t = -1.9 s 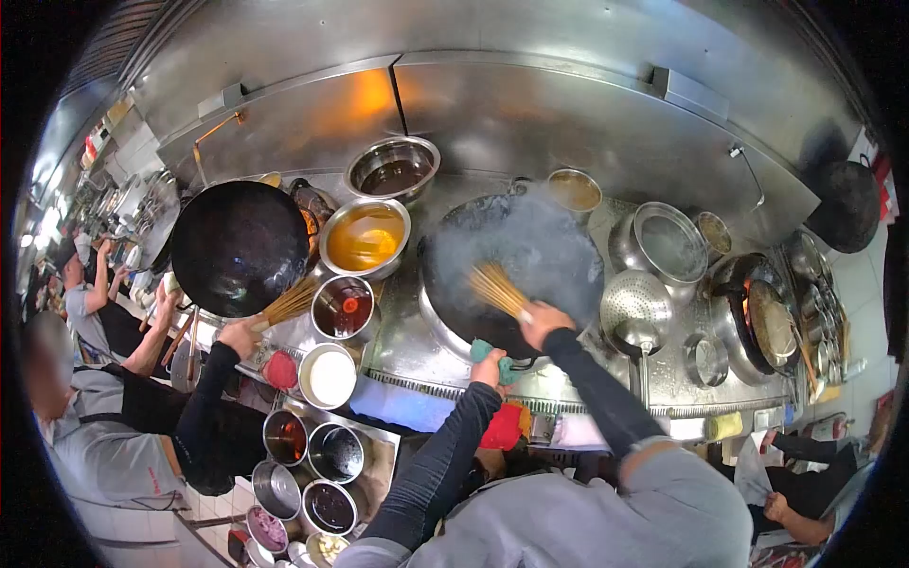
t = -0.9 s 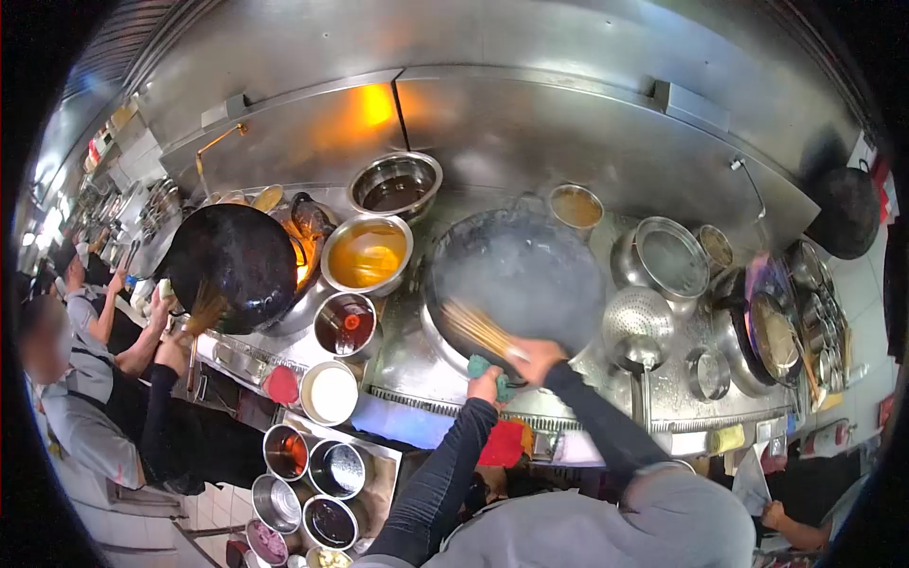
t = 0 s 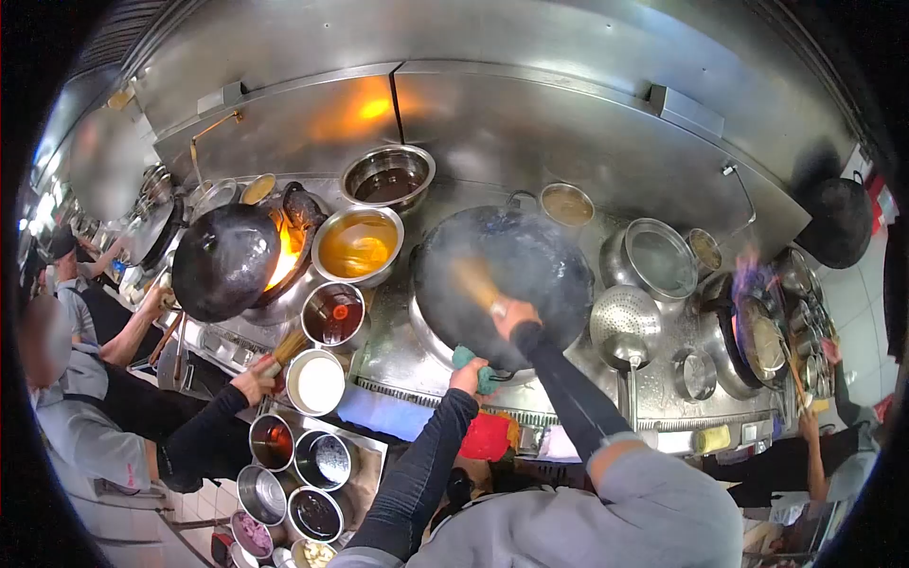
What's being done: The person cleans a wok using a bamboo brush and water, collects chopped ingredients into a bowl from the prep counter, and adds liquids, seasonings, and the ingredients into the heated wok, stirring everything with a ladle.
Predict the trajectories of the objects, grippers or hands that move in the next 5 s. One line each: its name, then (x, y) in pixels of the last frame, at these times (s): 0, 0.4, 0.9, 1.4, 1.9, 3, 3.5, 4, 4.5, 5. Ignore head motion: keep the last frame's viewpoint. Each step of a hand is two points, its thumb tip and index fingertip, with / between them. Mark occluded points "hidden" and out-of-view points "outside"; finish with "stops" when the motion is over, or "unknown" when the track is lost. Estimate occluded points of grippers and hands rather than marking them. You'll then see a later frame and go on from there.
black wok: (504, 288) (501, 291) (503, 292) (506, 289) (500, 288) (501, 291) (516, 295) (516, 312) (531, 303) (599, 320)
bamboo wok brush: (480, 287) (579, 254) (597, 250) (476, 260) (559, 280) (559, 276) (564, 334) (625, 316) (563, 365) (550, 339)
green cloth: (473, 366) (472, 366) (472, 366) (476, 367) (472, 367) (475, 366) (482, 367) (464, 387) (451, 349) (491, 355)
left hand: (484, 361)/(483, 362) (484, 359)/(483, 361) (483, 359)/(484, 360) (484, 361)/(483, 362) (484, 360)/(482, 362) (484, 359)/(484, 359) (493, 356)/(498, 360) (475, 380)/(474, 381) (465, 351)/(458, 348) (496, 367)/(492, 335)
right hand: (500, 315)/(504, 303) (607, 263)/(614, 260) (621, 266)/(624, 252) (500, 285)/(504, 274) (571, 294)/(572, 291) (574, 291)/(576, 286) (589, 349)/(588, 343) (632, 351)/(639, 336) (578, 410)/(583, 387) (531, 400)/(564, 369)

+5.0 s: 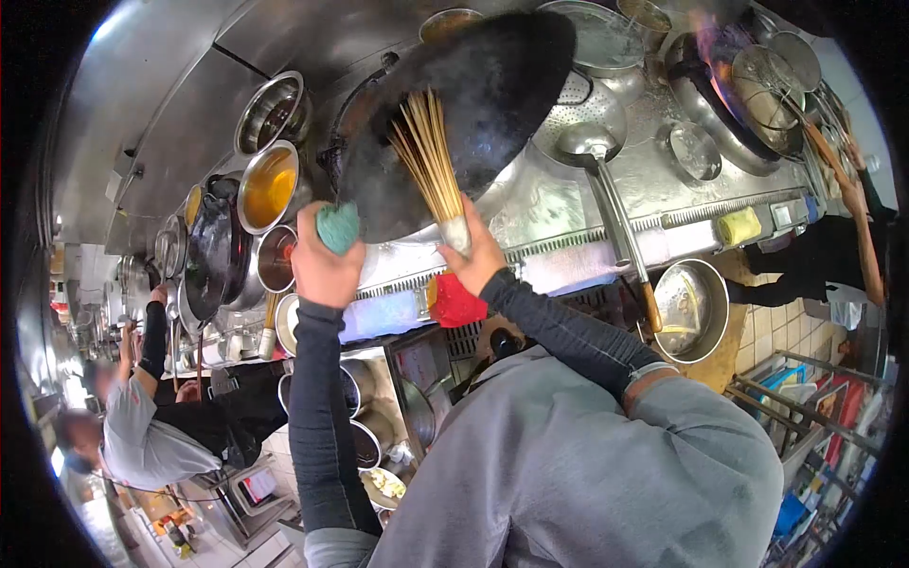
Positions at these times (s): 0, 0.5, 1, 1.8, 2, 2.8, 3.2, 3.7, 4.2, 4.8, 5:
black wok: (457, 121) (393, 161) (392, 144) (387, 146) (391, 145) (394, 141) (394, 140) (390, 139) (398, 134) (405, 150) (390, 149)
bamboo wok brush: (433, 170) (419, 48) (387, 86) (449, 64) (394, 129) (450, 42) (409, 167) (430, 119) (401, 206) (424, 82) (379, 147)
green cloth: (338, 227) (375, 268) (400, 235) (396, 235) (399, 234) (398, 234) (397, 235) (392, 234) (408, 207) (405, 217) (401, 234)
left hand: (352, 237)/(326, 208) (381, 257)/(385, 260) (408, 222)/(413, 226) (406, 221)/(410, 224) (407, 220)/(411, 223) (406, 220)/(410, 223) (405, 221)/(408, 224) (403, 220)/(408, 222) (428, 193)/(426, 185) (436, 212)/(427, 204) (412, 218)/(416, 217)
right hand: (447, 247)/(471, 195) (512, 92)/(478, 43) (410, 107)/(419, 94) (490, 77)/(482, 60) (428, 155)/(436, 138) (493, 62)/(489, 44) (449, 155)/(435, 136) (465, 113)/(461, 102) (409, 219)/(390, 205) (410, 167)/(400, 154) (404, 172)/(403, 162)

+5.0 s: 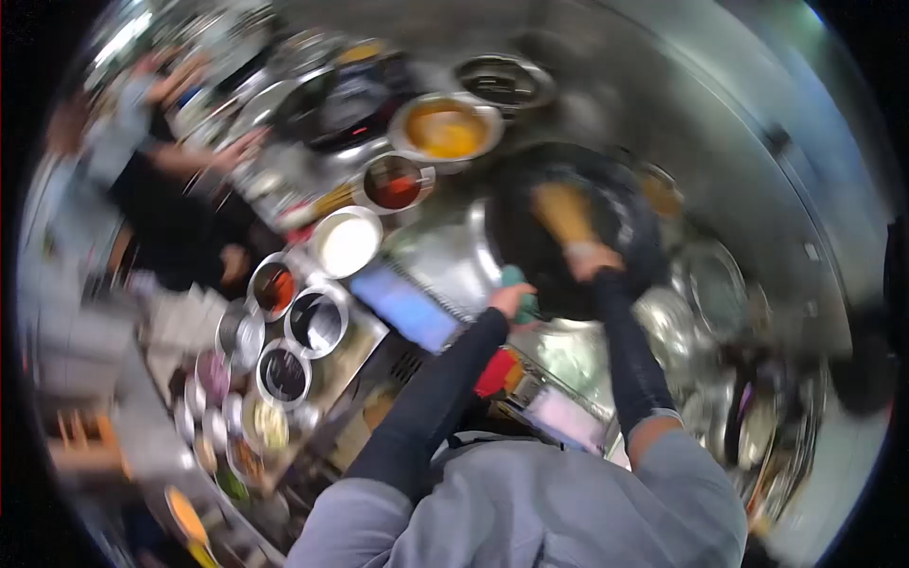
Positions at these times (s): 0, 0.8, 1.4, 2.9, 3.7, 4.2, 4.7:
black wok: (571, 231) (580, 233) (576, 237) (579, 238) (545, 162) (517, 139) (585, 241)
bamboo wok brush: (568, 222) (725, 254) (588, 388) stops
green cloth: (518, 291) (518, 292) (503, 373) (491, 366) stops
left hand: (535, 290)/(533, 289) (533, 281)/(531, 291) (488, 384)/(507, 354) (552, 329)/(533, 318) (446, 134)/(433, 160) (407, 111)/(396, 139) (488, 260)/(460, 271)
right hand: (563, 257)/(566, 248) (713, 293)/(728, 291) (576, 424)/(592, 410) (586, 451)/(596, 443) (625, 471)/(633, 462) (631, 467)/(638, 459) (629, 453)/(636, 443)

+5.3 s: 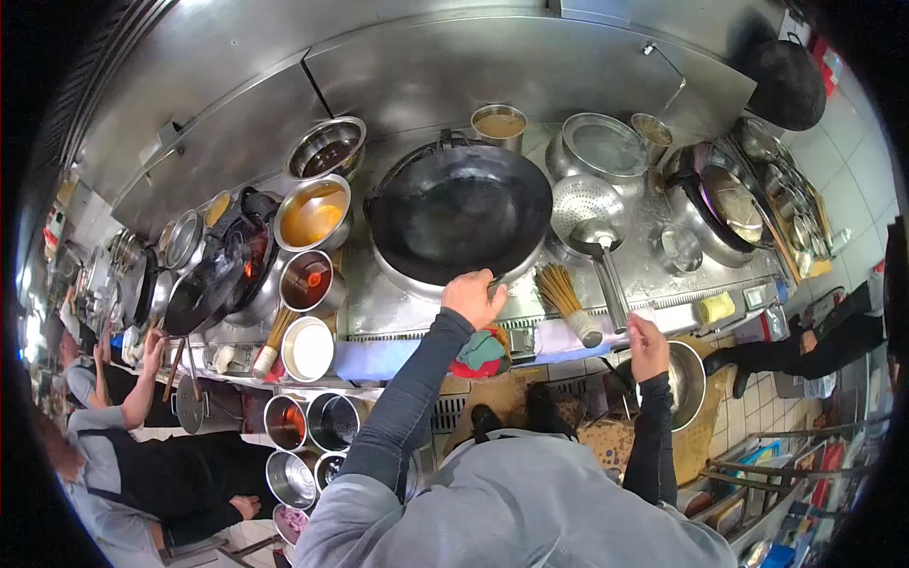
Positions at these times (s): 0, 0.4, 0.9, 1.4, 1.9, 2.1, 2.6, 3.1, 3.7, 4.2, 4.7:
steel ladle with wooden handle: (615, 280) (617, 291) (617, 291) (625, 277) (644, 175) (619, 164) (608, 112) (632, 162) (581, 119) (599, 137) (646, 181)
left hand: (501, 286)/(485, 288) (479, 278)/(479, 274) (495, 357)/(496, 349) (440, 443)/(436, 445) (536, 396)/(528, 372) (545, 397)/(531, 373) (543, 390)/(533, 382) (528, 402)/(524, 400) (476, 440)/(474, 443) (462, 451)/(463, 453) (469, 436)/(467, 437)
right hand: (633, 330)/(631, 318) (523, 411)/(522, 403) (547, 402)/(549, 394) (641, 342)/(646, 339) (641, 226)/(647, 224) (628, 183)/(630, 185) (617, 118)/(622, 121) (644, 174)/(647, 176) (605, 131)/(607, 133) (613, 185)/(607, 180) (654, 197)/(645, 198)

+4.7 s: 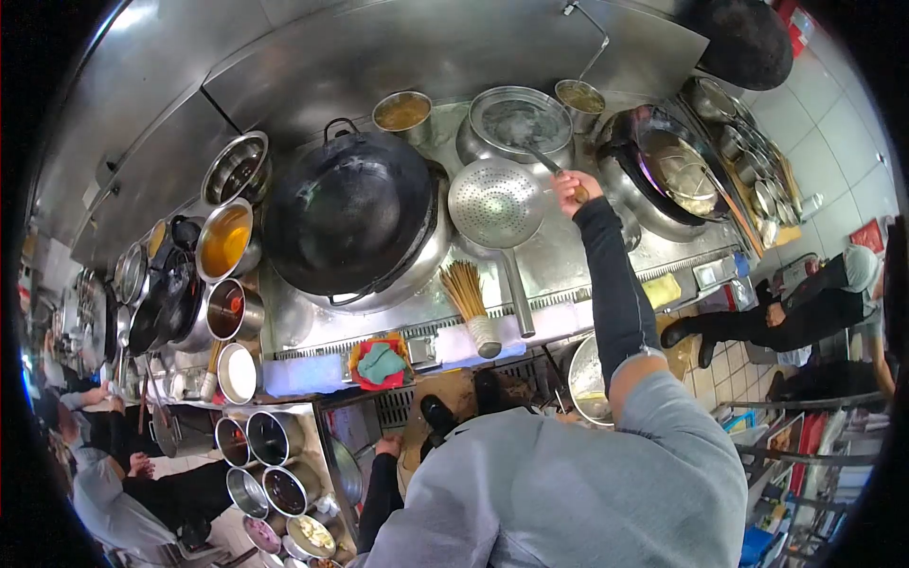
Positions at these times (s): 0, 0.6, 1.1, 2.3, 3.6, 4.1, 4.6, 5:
steel ladle with wooden handle: (548, 162) (629, 208) (563, 139) (513, 146) (527, 146) (394, 83) (387, 110) (525, 274)
left hand: (400, 438)/(400, 438) (395, 436)/(395, 439) (394, 419)/(393, 428) (391, 437)/(392, 436) (386, 459)/(387, 454) (393, 465)/(398, 467) (385, 446)/(387, 447) (339, 365)/(333, 351)
right hand: (562, 179)/(550, 182) (651, 263)/(642, 256) (567, 198)/(568, 192) (532, 148)/(537, 150) (545, 160)/(549, 163) (408, 67)/(414, 68) (432, 175)/(434, 153) (558, 355)/(566, 331)

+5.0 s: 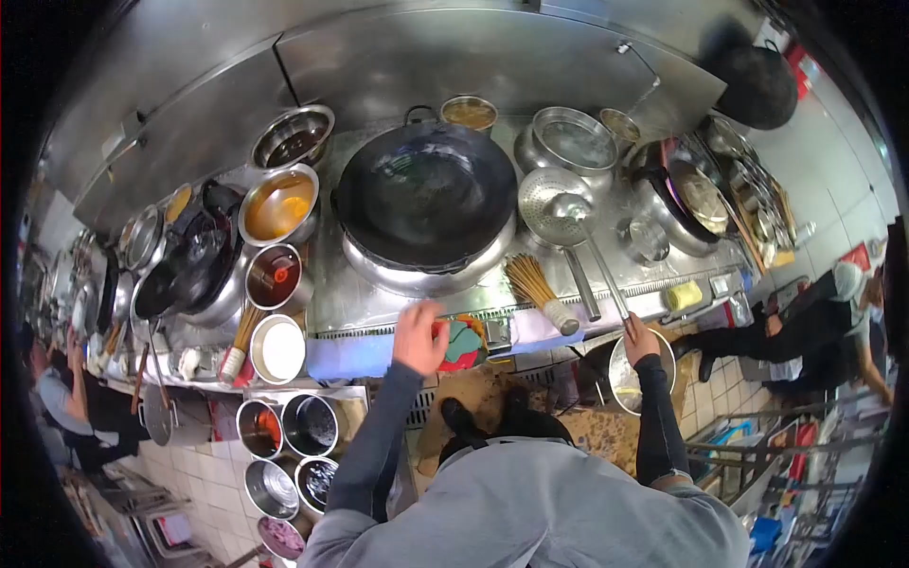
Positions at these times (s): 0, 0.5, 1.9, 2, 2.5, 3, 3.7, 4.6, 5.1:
steel ladle with wooden handle: (599, 263) (609, 309) stops
left hand: (443, 330)/(439, 314) (462, 293)/(457, 259) (534, 451)/(533, 444) (545, 454)/(541, 447) (550, 473)/(547, 467) (541, 470)/(530, 466) (545, 467)/(542, 459) (546, 470)/(544, 468) (544, 462)/(540, 458)
right hand: (626, 333)/(632, 312) (612, 413)/(616, 406) (650, 562)/(652, 560) (646, 563)/(647, 563) (636, 558)/(638, 560) (634, 560)/(638, 561) (637, 564)/(637, 566) (637, 566)/(637, 567) outside

